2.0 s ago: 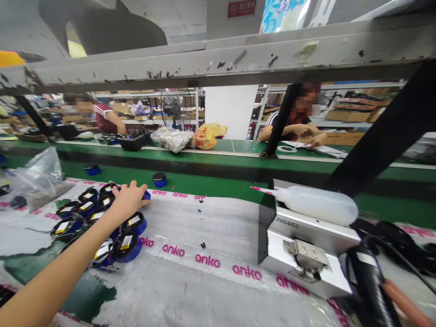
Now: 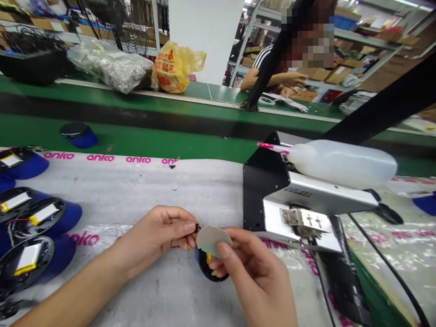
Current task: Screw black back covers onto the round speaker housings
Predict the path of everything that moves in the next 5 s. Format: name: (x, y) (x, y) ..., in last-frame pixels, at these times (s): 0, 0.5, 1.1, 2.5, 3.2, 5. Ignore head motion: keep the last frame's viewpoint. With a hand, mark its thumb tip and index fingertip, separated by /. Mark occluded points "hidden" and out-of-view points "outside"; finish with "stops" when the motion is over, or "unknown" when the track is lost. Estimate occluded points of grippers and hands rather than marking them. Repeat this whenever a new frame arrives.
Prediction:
left hand: (201, 223)/(199, 233) (202, 226)/(201, 235) (201, 217)/(197, 237) (223, 277)/(227, 227) (222, 242)/(230, 238) unknown
right hand: (218, 241)/(215, 238) (217, 243)/(215, 242) (213, 240)/(213, 241) (227, 271)/(224, 241) (228, 277)/(225, 245) (430, 232)/(416, 215)

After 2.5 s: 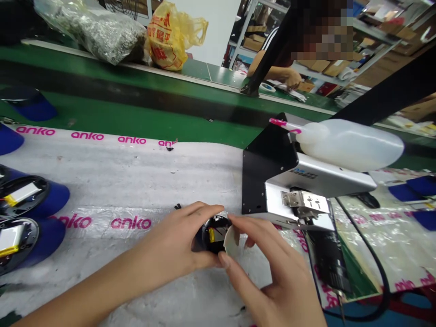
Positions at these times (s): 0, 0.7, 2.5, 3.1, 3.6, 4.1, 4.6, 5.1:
round black back cover: hidden hidden (403, 180) (381, 171) (382, 280) (257, 266) (257, 251) (256, 257)
left hand: (224, 255)/(228, 210) (224, 223)/(231, 220) unknown
right hand: (229, 250)/(228, 221) (229, 255)/(228, 225) (418, 211)/(408, 197) (390, 166)/(387, 154) (380, 264)/(365, 233) (242, 304)/(248, 241) (241, 272)/(251, 229) (238, 272)/(246, 229)

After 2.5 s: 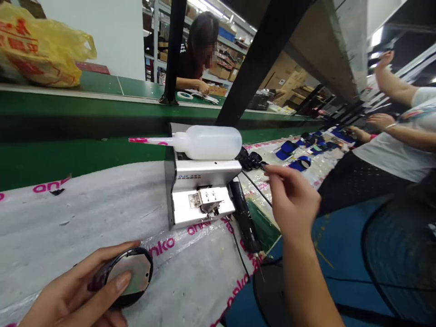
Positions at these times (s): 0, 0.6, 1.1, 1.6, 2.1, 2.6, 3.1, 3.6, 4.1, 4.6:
round blue speaker housing: hidden hidden (125, 281) (119, 294) (121, 293) (119, 295) (120, 295) (115, 290) stops
round black back cover: (255, 159) (254, 152) (237, 254) (167, 295) (156, 283) (152, 293) (133, 300) (117, 297) (119, 292) (115, 294)
right hand: (266, 178)/(260, 169) (255, 148)/(254, 140) (237, 239)/(229, 216) outside/(163, 267) (156, 311)/(148, 259) (155, 312)/(139, 266) (139, 320)/(119, 269) (136, 320)/(115, 272) (140, 304)/(115, 270) (144, 301)/(122, 264)

